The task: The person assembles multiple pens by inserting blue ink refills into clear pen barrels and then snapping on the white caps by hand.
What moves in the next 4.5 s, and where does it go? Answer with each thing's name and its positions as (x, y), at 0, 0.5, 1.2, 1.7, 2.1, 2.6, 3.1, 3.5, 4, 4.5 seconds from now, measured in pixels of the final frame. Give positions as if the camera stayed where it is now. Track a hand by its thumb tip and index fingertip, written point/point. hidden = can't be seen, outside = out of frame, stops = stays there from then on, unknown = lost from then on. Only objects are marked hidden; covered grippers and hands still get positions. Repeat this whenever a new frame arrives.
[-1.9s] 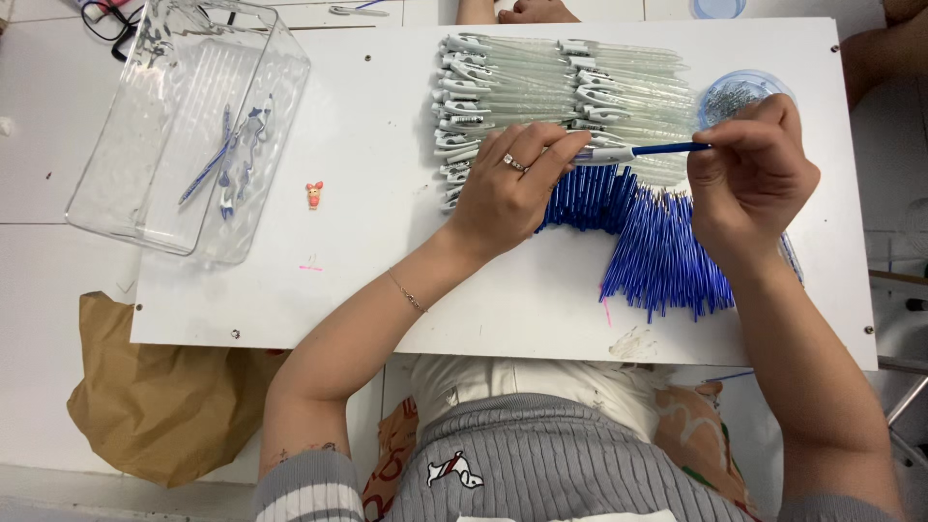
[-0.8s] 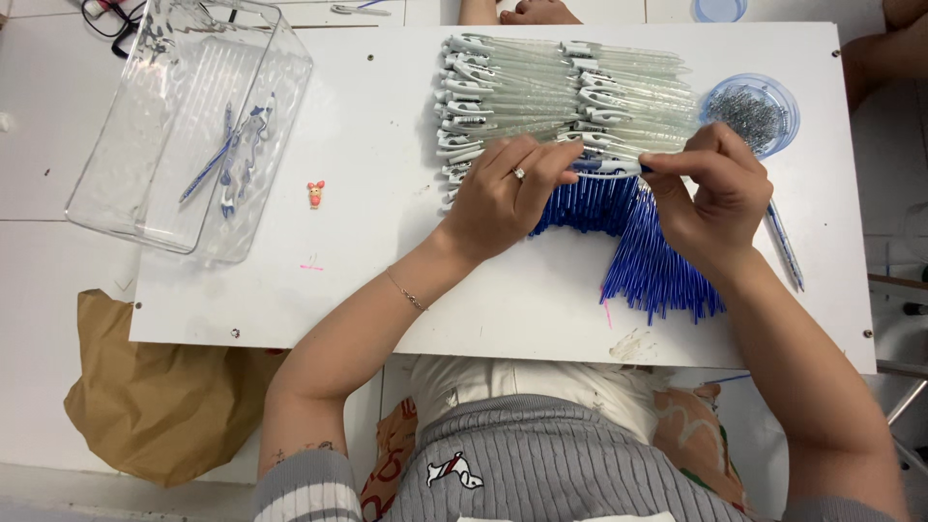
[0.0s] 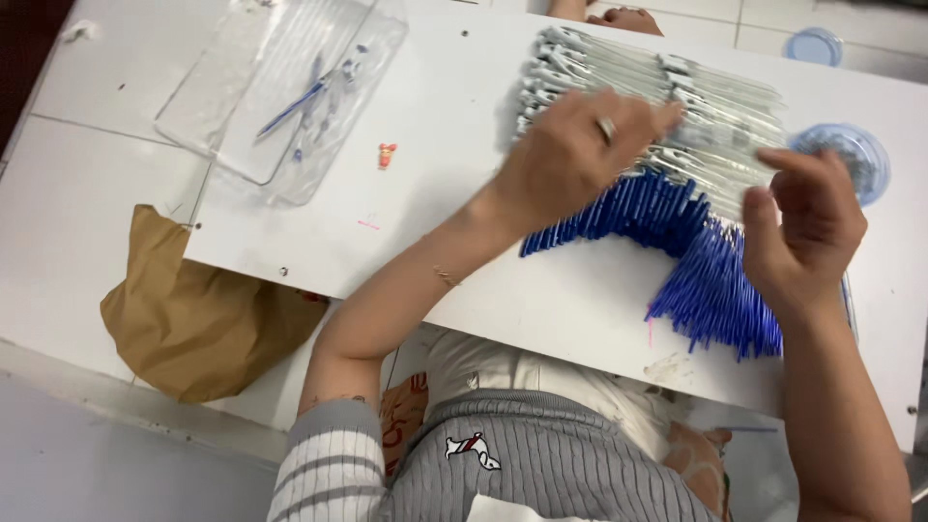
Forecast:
clear pen barrel with white clip: (682, 132) (293, 55) (294, 64) stops
dark blue pen plunger: (486, 91) (316, 25) (314, 32) stops
clear pen barrel with white clip: hidden hidden hidden hidden (632, 130) (636, 168) (651, 185) (646, 188) stops
thin blue ink refill: hidden hidden (807, 299) (807, 299) (815, 299) (835, 269) (838, 263) (824, 262) (823, 256) (813, 221)
left hand: (636, 116)/(675, 102) (285, 65)/(291, 62) (563, 152)/(585, 163) (556, 171)/(579, 159) (629, 140)/(647, 123) (676, 179)/(645, 179) (682, 191)/(645, 199) (679, 195)/(652, 201) (683, 198)/(655, 204) (688, 203)/(671, 216)
right hand: (754, 186)/(760, 159) (783, 170)/(775, 152) (851, 170)/(841, 143) (871, 175)/(836, 157) (803, 272)/(824, 268) (812, 248)/(839, 252) (825, 250)/(841, 254) (809, 247)/(833, 248) (821, 236)/(831, 244) (828, 199)/(825, 209)

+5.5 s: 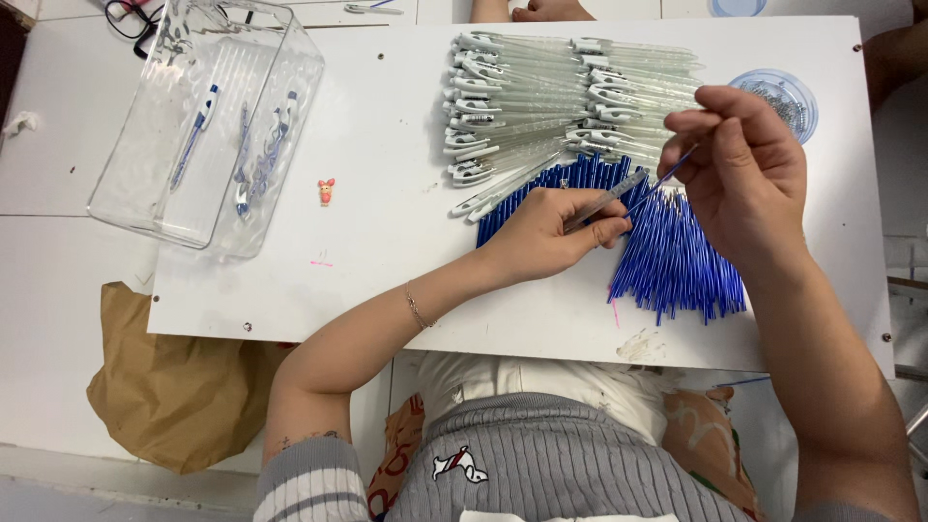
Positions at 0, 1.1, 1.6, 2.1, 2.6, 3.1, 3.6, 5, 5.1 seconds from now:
clear pen barrel with white clip: (592, 209) (581, 197) (502, 120) (513, 124) (561, 147) (633, 179) (581, 104) (593, 118) (592, 126)
thin blue ink refill: (663, 178) (655, 166) (605, 219) (602, 202) (614, 193) (628, 183) (586, 108) (596, 123) (596, 129)
small metal spring: (693, 146) (680, 142) (573, 200) hidden hidden hidden hidden hidden hidden
dark blue pen plunger: hidden hidden hidden hidden hidden hidden hidden (636, 186) (644, 168)
left hand: (623, 227)/(628, 228) (617, 212)/(622, 209) (481, 102)/(516, 116) (499, 112)/(539, 119) (542, 150)/(584, 149) (575, 188)/(622, 158) (569, 149)/(595, 144) (573, 158)/(597, 159) (575, 161)/(597, 164)
right hand: (726, 125)/(700, 98) (643, 174)/(633, 156) (589, 225)/(581, 229) (592, 210)/(586, 208) (616, 181)/(613, 159) (648, 161)/(648, 162) (689, 139)/(680, 138) (629, 221)/(650, 167) (638, 204)/(655, 151)

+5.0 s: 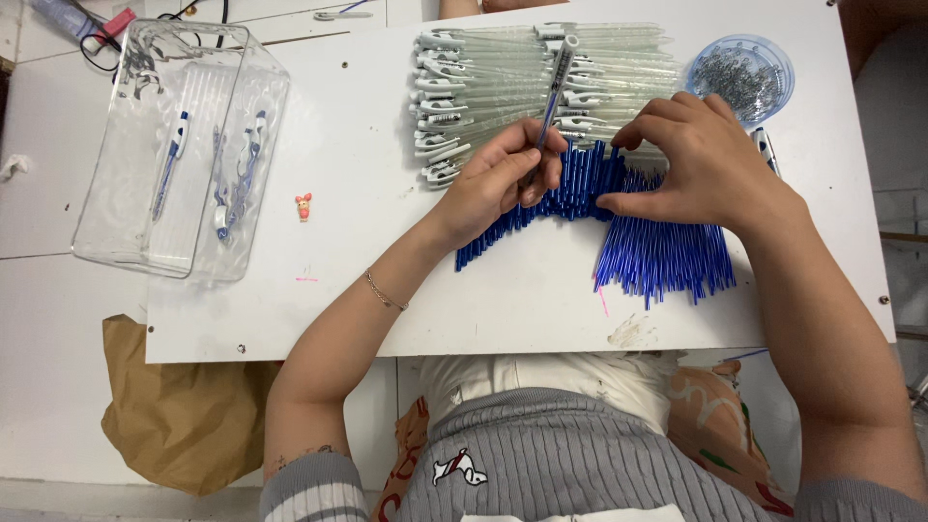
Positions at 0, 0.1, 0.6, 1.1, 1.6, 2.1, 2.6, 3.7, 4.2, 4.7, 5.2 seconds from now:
clear pen barrel with white clip: (552, 109) (553, 117) (574, 139) (572, 147) (572, 143) (560, 133) (565, 137) hidden hidden hidden hidden
thin blue ink refill: (551, 115) (551, 121) (570, 143) (566, 148) (567, 145) (557, 133) (561, 138) hidden hidden hidden hidden
dark blue pen plunger: (609, 171) (614, 153) (677, 81) (687, 89) (690, 102) (675, 112) (656, 121) hidden hidden hidden hidden
left hand: (538, 151)/(561, 150) (540, 154)/(563, 155) (556, 169)/(572, 154) (554, 163)/(568, 143) (546, 157)/(567, 139) (515, 136)/(541, 120) (510, 137)/(545, 125) (179, 154)/(152, 133) (439, 113)/(463, 94) (545, 202)/(557, 191) (569, 205)/(567, 199)
right hand: (605, 208)/(622, 151) (611, 190)/(623, 134) (716, 63)/(704, 48) (715, 80)/(739, 67) (709, 98)/(733, 78) (685, 114)/(691, 103) (670, 120)/(669, 117) (651, 140)/(649, 130) (707, 128)/(704, 124) (647, 184)/(677, 193) (655, 186)/(679, 201)

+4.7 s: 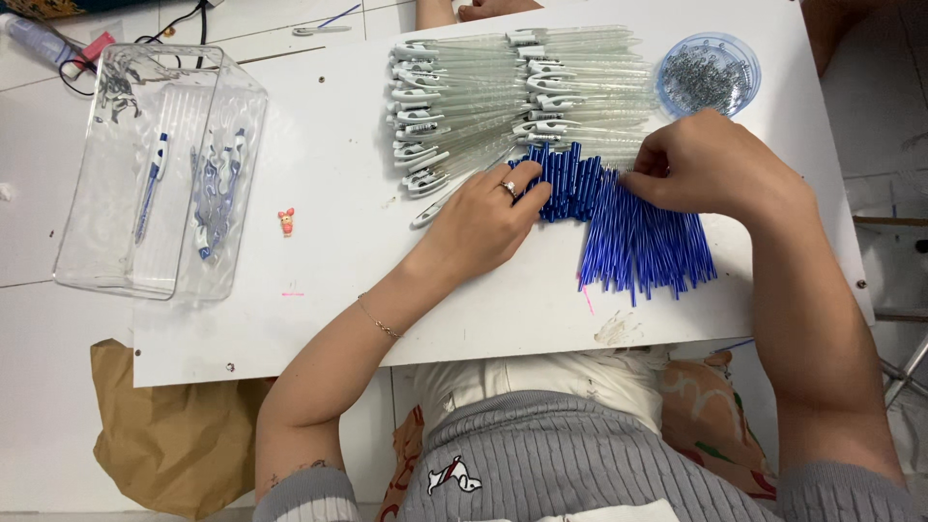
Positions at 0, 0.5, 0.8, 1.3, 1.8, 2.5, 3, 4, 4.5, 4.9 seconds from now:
thin blue ink refill: hidden hidden hidden (559, 187) (559, 185) (560, 188) (560, 189) (538, 162) (550, 171) (535, 163)
small metal spring: hidden hidden hidden hidden hidden (594, 142) (580, 161) (553, 129) (571, 141) (559, 136)
dark blue pen plunger: hidden hidden hidden hidden hidden hidden hidden (554, 188) (610, 117) (658, 106)
left hand: (524, 205)/(535, 193) (547, 206)/(544, 201) (567, 220)/(559, 204) (556, 208)/(567, 215) (554, 205)/(565, 212) (552, 210)/(566, 216) (553, 211)/(564, 218) (533, 182)/(547, 187) (539, 197)/(547, 201) (522, 185)/(539, 183)
right hand: (624, 181)/(654, 189) (632, 183)/(656, 197) (632, 164)/(655, 184) (694, 78)/(699, 41) (720, 68)/(711, 58) (621, 105)/(620, 113) (586, 140)/(586, 149) (556, 210)/(553, 159) (599, 147)/(616, 92) (665, 72)/(653, 67)

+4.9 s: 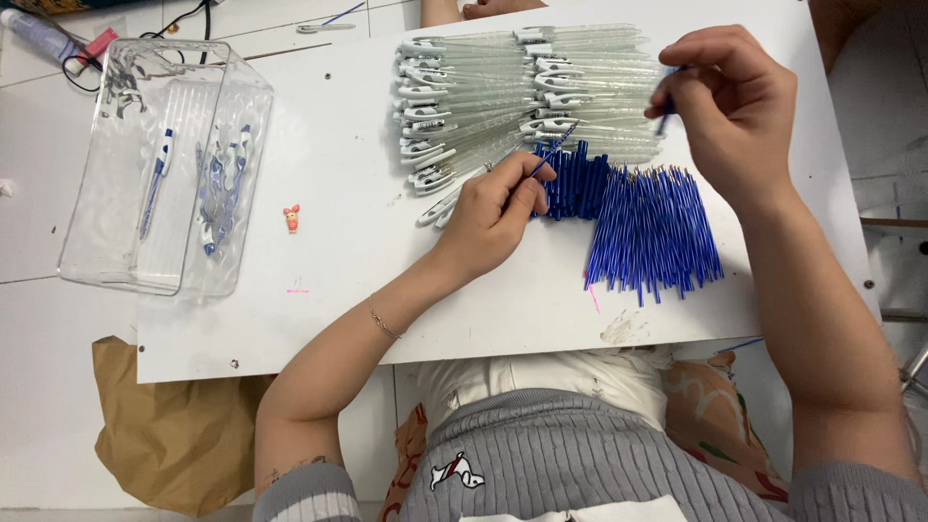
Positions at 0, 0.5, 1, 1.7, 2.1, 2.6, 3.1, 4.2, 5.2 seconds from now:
thin blue ink refill: (544, 161) (542, 159) (538, 157) (544, 156) (497, 167) hidden hidden hidden hidden
dark blue pen plunger: (668, 104) hidden hidden hidden hidden (551, 179) (642, 127) (607, 155) hidden
clear pen barrel with white clip: hidden (611, 126) (638, 90) (637, 103) (572, 144) (504, 153) (534, 172) (519, 183) (471, 116)
left hand: (530, 182)/(548, 181) (526, 179)/(546, 180) (519, 174)/(531, 179) (512, 178)/(532, 158) (525, 203)/(490, 107) (532, 168)/(538, 148) (527, 179)/(550, 155) (529, 174)/(558, 154) (448, 125)/(490, 99)
right hand: (676, 70)/(664, 65) (607, 134)/(606, 118) (651, 81)/(645, 79) (690, 83)/(631, 99) (586, 134)/(574, 140) (568, 182)/(547, 163) (646, 123)/(637, 118) (591, 158)/(589, 151) (603, 142)/(595, 121)

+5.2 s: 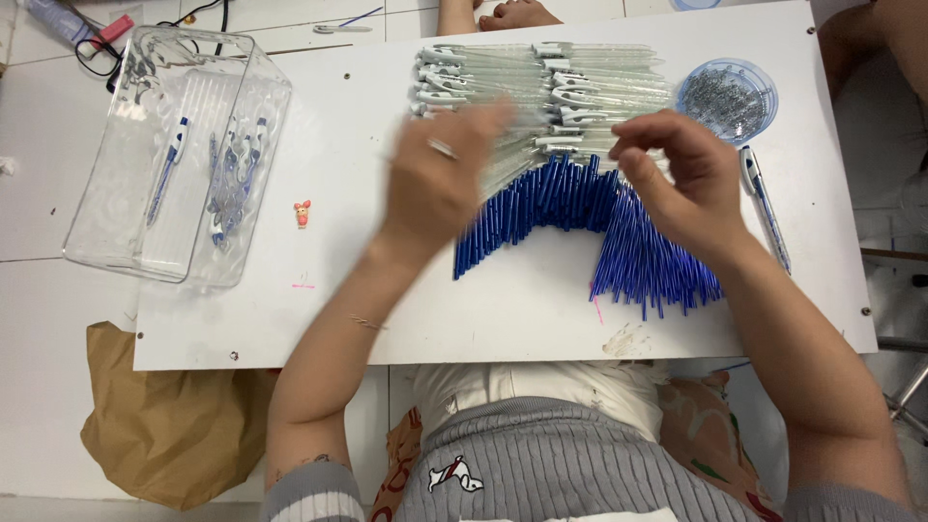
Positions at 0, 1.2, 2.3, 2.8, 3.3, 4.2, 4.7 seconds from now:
left hand: (473, 129)/(516, 107) (521, 209)/(518, 188) (484, 173)/(477, 171) (469, 167)/(514, 134) (470, 168)/(508, 133) stops
right hand: (622, 156)/(615, 135) (590, 197)/(569, 176) (737, 106)/(742, 87) (737, 83)/(750, 86) (746, 92)/(735, 59) (717, 93)/(729, 91) (706, 87)/(730, 100)

